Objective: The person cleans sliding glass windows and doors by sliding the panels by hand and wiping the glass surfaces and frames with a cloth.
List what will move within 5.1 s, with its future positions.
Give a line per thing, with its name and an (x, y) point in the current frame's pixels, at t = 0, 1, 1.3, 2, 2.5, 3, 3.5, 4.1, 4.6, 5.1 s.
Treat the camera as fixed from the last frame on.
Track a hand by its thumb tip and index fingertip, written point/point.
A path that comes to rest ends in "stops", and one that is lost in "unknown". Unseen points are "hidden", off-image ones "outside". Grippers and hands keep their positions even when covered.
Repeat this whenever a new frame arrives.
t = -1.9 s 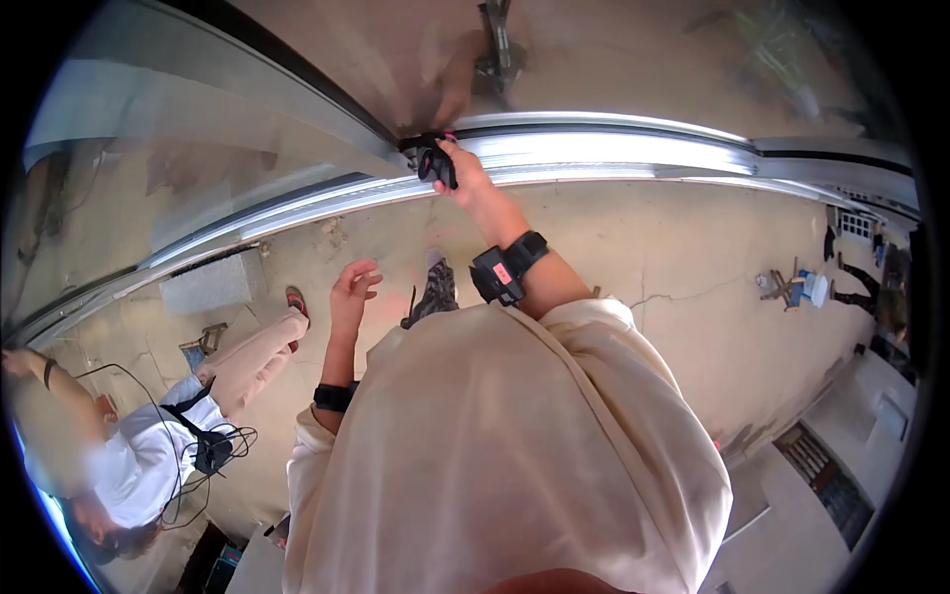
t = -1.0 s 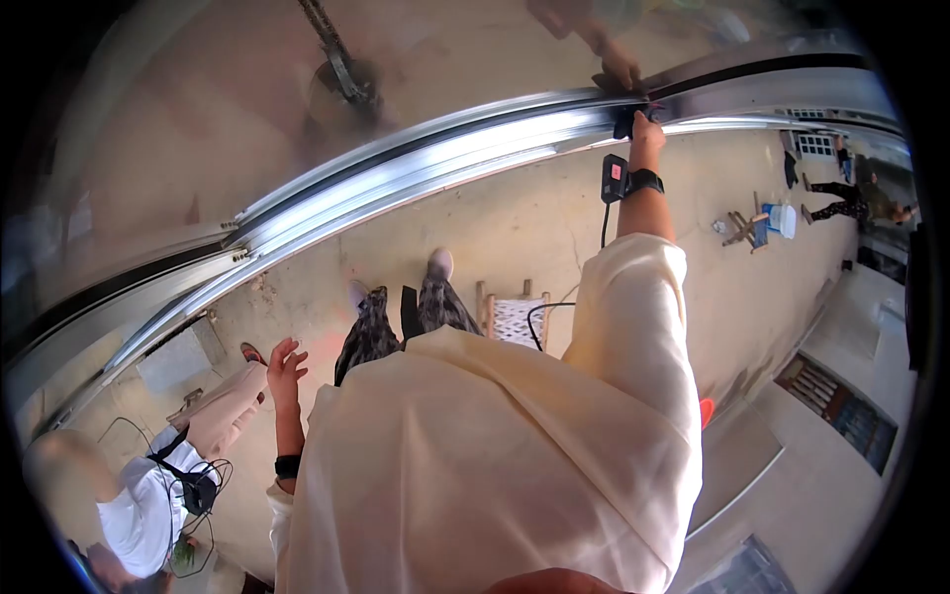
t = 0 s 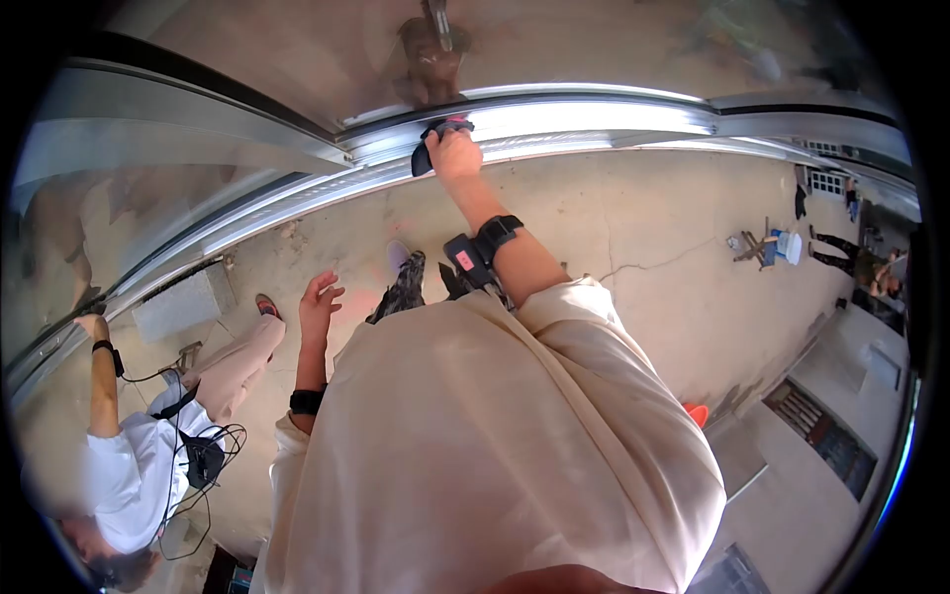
gray and pink cleaning cloth with black trim: (433, 144) (677, 136) (680, 130) (421, 164) (393, 206) (461, 201) (480, 196) (491, 212) (474, 194) (433, 188)
left hand: (332, 288)/(332, 272) (381, 255)/(378, 239) (358, 300)/(353, 286) (308, 307)/(306, 292) (324, 283)/(322, 269) (442, 186)/(435, 177) (457, 180)/(450, 160) (481, 192)/(492, 171) (465, 189)/(462, 169) (375, 219)/(375, 205)
right hand: (430, 132)/(446, 142) (688, 128)/(699, 133) (690, 122)/(690, 121) (424, 166)/(438, 139) (393, 184)/(383, 185) (482, 186)/(466, 182) (497, 192)/(502, 188) (514, 208)/(502, 192) (508, 188)/(524, 180) (437, 171)/(431, 175)

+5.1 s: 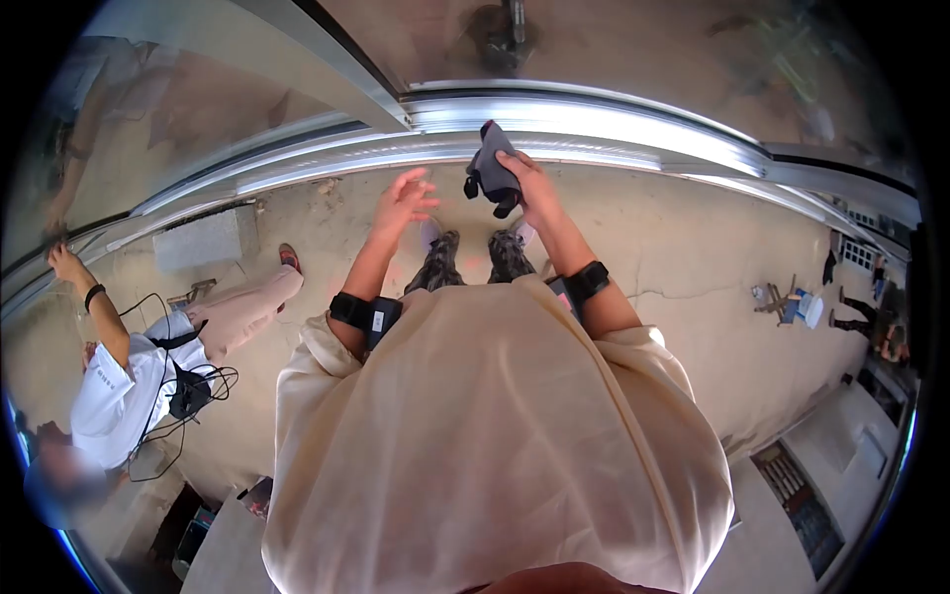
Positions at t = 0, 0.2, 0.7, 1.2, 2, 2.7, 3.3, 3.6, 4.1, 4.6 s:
gray and pink cleaning cloth with black trim: (493, 168) (449, 136) (604, 124) (625, 122) (718, 148) (661, 129) (458, 123) (530, 124) (584, 126) (494, 131)
left hand: (428, 186)/(430, 173) (384, 213)/(388, 201) (396, 218)/(399, 209) (424, 190)/(427, 182) (457, 184)/(456, 177) (442, 193)/(443, 188) (362, 216)/(367, 209) (380, 210)/(385, 202) (381, 236)/(387, 228) (404, 198)/(414, 194)
right hand: (501, 152)/(493, 156) (463, 114)/(451, 120) (623, 118)/(611, 113) (648, 119)/(633, 112) (732, 143)/(724, 135) (665, 125)/(678, 139) (456, 116)/(485, 114) (551, 111)/(539, 107) (581, 117)/(597, 114) (512, 119)/(495, 119)

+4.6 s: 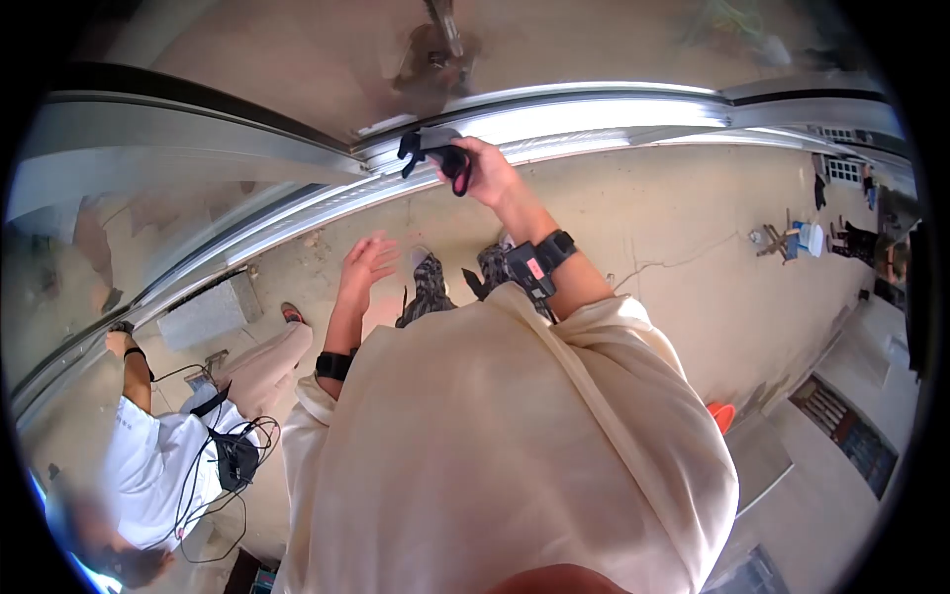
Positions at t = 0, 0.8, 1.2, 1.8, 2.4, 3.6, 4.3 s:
gray and pink cleaning cloth with black trim: (442, 156) (603, 150) (596, 147) hidden hidden hidden outside
left hand: (375, 241)/(385, 234) (611, 154)/(593, 137) (616, 158)/(589, 133) unknown
right hand: (455, 140)/(440, 144) (625, 151)/(614, 131) (655, 157)/(640, 144) unknown

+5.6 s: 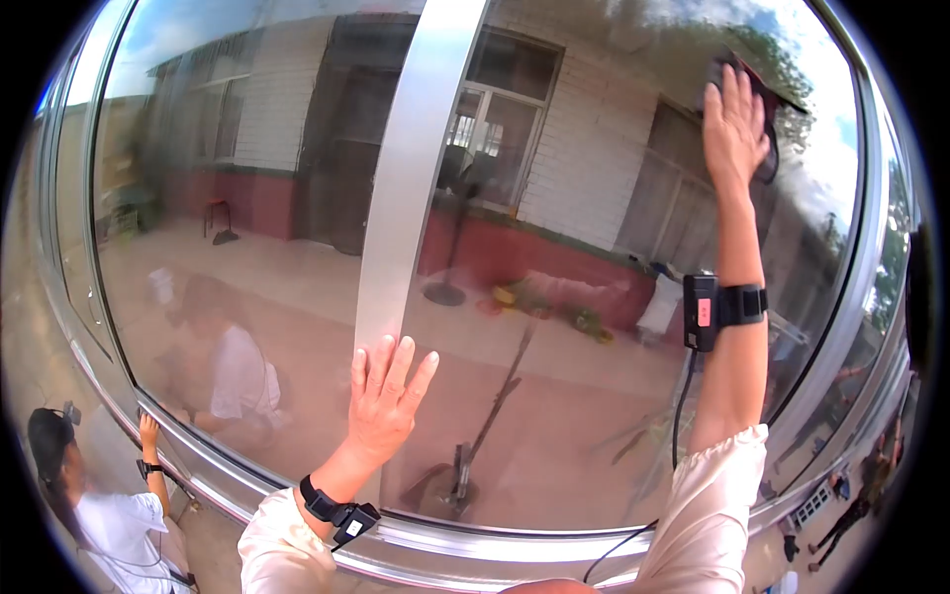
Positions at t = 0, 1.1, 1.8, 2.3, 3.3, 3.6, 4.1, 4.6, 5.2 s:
gray and pink cleaning cloth with black trim: (741, 113) (801, 368) (425, 416) (663, 446) (528, 457) (400, 461) (589, 500) (659, 511) (468, 520)
left hand: (394, 380)/(428, 355) (436, 375)/(433, 343) (447, 404)/(430, 354) (416, 369)/(417, 342) (426, 389)/(422, 348) (435, 388)/(425, 351) (423, 373)/(430, 350) (397, 368)/(407, 346) (403, 365)/(424, 350)
right hand: (711, 97)/(732, 75) (795, 362)/(807, 353) (419, 443)/(406, 421) (624, 462)/(644, 441) (495, 463)/(525, 447) (397, 482)/(390, 474) (575, 509)/(575, 498) (675, 501)/(672, 500) (491, 515)/(480, 507)

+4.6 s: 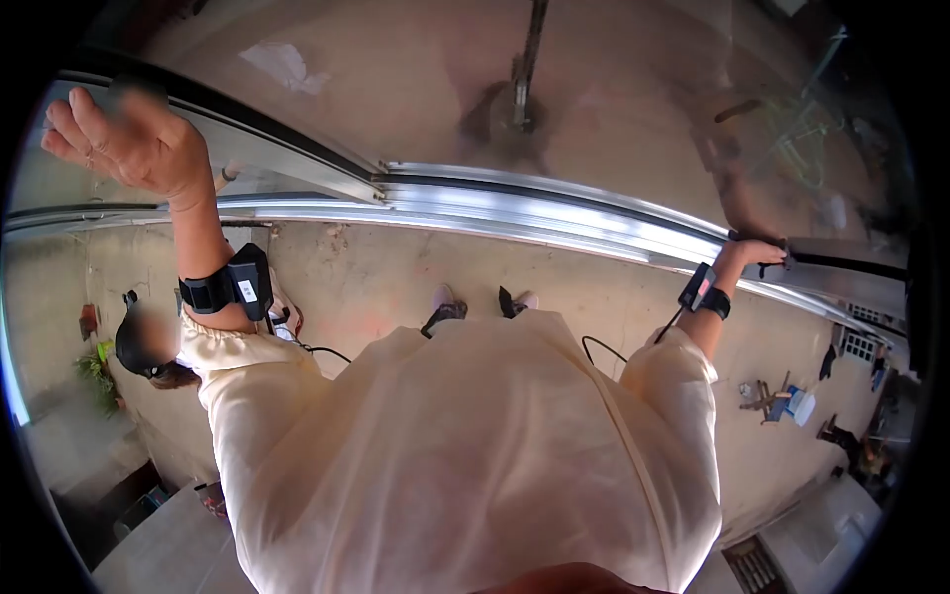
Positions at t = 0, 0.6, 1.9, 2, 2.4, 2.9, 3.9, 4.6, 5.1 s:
gray and pink cleaning cloth with black trim: (760, 249) (485, 183) (601, 194) (649, 212) (689, 227) (759, 251) (814, 212) (619, 197) (787, 219)
right hand: (784, 254)/(780, 243) (516, 178)/(504, 160) (623, 186)/(605, 175) (658, 200)/(643, 188) (713, 232)/(707, 220) (775, 255)/(772, 253) (774, 193)/(819, 209) (620, 192)/(649, 193) (753, 196)/(800, 211)

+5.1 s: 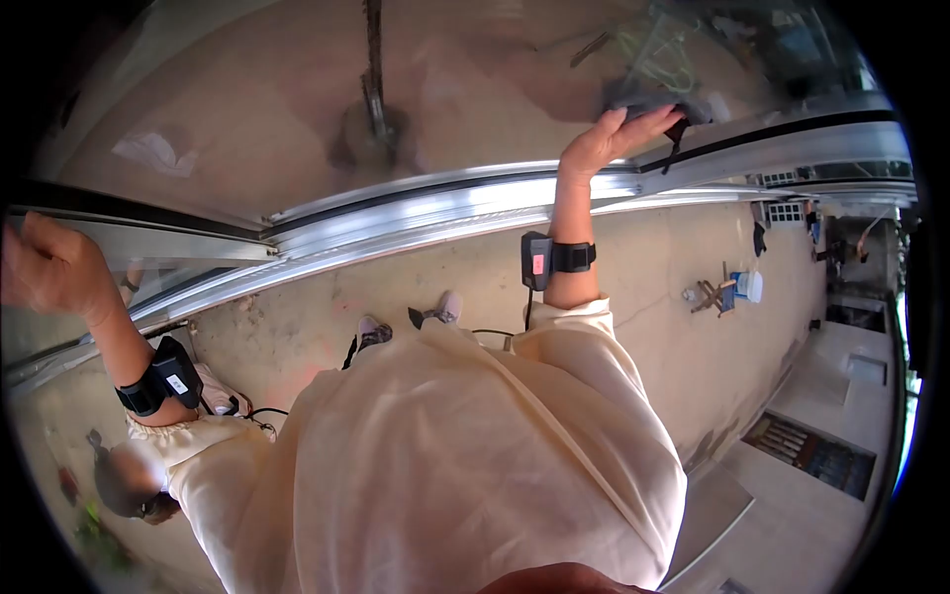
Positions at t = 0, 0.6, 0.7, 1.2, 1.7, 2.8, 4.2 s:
gray and pink cleaning cloth with black trim: (653, 116) (624, 146) (600, 136) (694, 149) (810, 111) (837, 69) (501, 161)
right hand: (611, 108)/(663, 104) (623, 140)/(644, 148) (587, 129)/(628, 134) (707, 142)/(712, 148) (797, 98)/(823, 107) (809, 68)/(842, 83) (499, 188)/(484, 179)

